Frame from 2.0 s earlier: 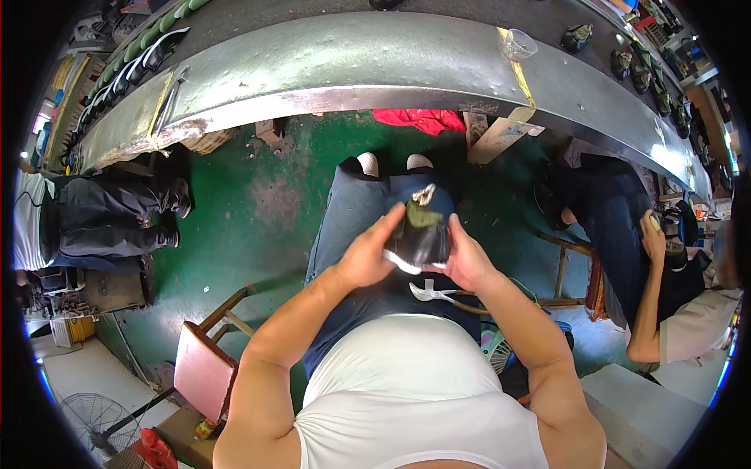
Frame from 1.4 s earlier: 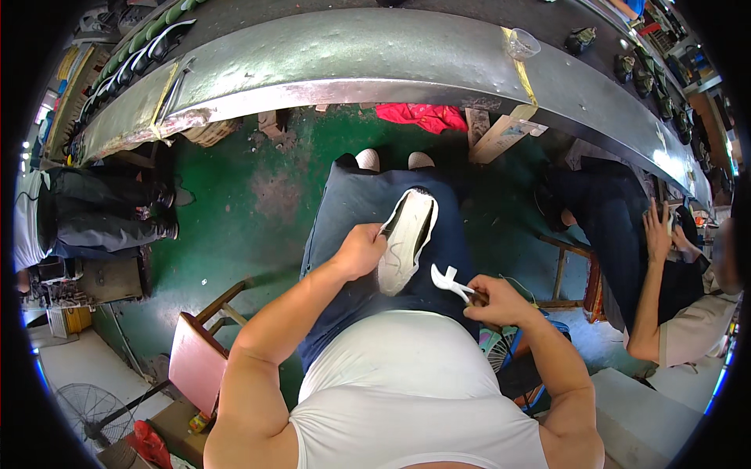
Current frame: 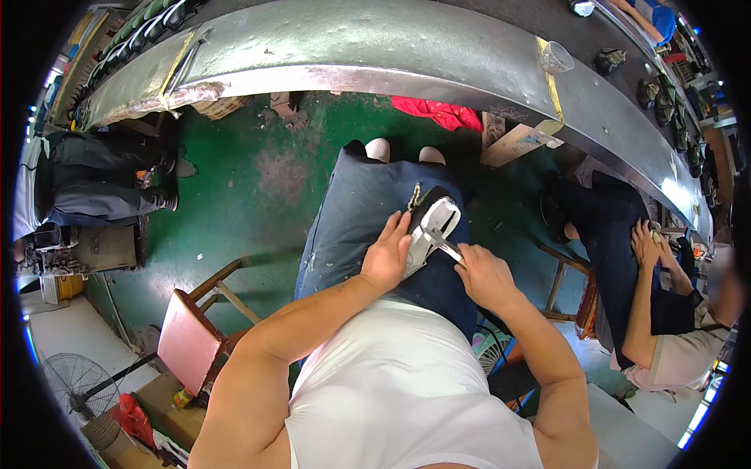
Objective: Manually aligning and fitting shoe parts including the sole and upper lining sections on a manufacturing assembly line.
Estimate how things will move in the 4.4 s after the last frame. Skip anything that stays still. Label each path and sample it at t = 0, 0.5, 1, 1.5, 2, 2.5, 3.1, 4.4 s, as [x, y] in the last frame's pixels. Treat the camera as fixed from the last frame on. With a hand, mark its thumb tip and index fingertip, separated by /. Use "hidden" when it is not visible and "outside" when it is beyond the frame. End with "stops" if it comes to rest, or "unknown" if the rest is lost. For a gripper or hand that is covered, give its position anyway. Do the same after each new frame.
green and black shoe with white underside: [427, 231] [430, 228] [425, 238] [424, 233] [411, 237] [430, 247] [435, 247] [428, 237]
metal lasting pliers: [453, 252] [458, 230] [447, 257] [437, 268] [471, 259] [454, 266] [462, 258] [452, 247]
left hand: [409, 239]/[411, 214] [417, 252]/[434, 224] [404, 258]/[394, 230] [407, 276]/[399, 227] [435, 214]/[419, 185] [411, 255]/[409, 250] [413, 251]/[413, 222] [413, 248]/[415, 211]
right hand: [461, 268]/[462, 246] [459, 245]/[462, 238] [446, 262]/[454, 264] [440, 280]/[445, 277] [468, 284]/[466, 276] [466, 293]/[469, 288] [481, 273]/[483, 267] [449, 272]/[449, 271]

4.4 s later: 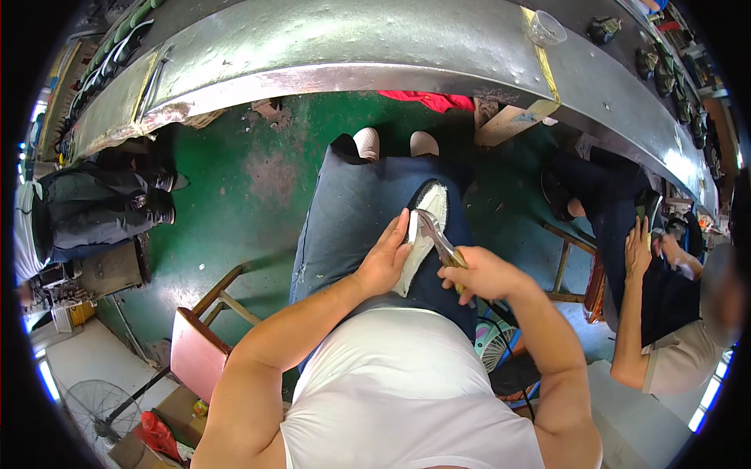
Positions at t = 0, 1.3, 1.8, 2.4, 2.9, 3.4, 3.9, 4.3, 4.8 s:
green and black shoe with white underside: [421, 234] [423, 230] [427, 232] [420, 235] [423, 236] [419, 237] [427, 241] [431, 241] [406, 218]
metal lasting pliers: [445, 247] [458, 244] [444, 222] [443, 257] [463, 241] [453, 236] [465, 253] [475, 219] [481, 250]
left hand: [406, 247]/[404, 208] [412, 239]/[401, 204] [416, 241]/[402, 204] [407, 274]/[394, 220] [424, 229]/[411, 204] [420, 233]/[409, 204] [432, 230]/[420, 206] [441, 228]/[424, 206] [411, 216]/[392, 183]
right hand: [444, 272]/[445, 270] [466, 263]/[474, 256] [446, 243]/[459, 243] [440, 271]/[453, 270] [470, 258]/[477, 252] [468, 247]/[468, 233] [465, 270]/[470, 276] [472, 239]/[472, 251] [477, 256]/[470, 271]

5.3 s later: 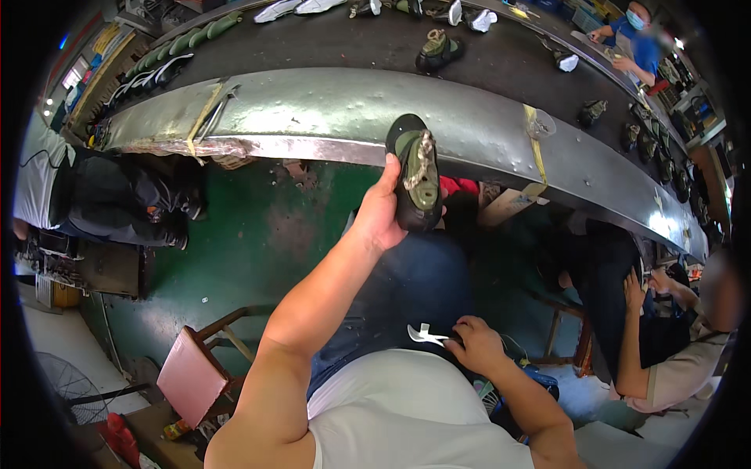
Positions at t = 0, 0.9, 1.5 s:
green and black shoe with white underside: [414, 174] [410, 183] [393, 72]
left hand: [389, 155]/[431, 165] [378, 179]/[422, 187] [365, 54]/[403, 68]
right hand: [448, 345]/[456, 331] [450, 337]/[456, 329] [453, 300]/[461, 300]

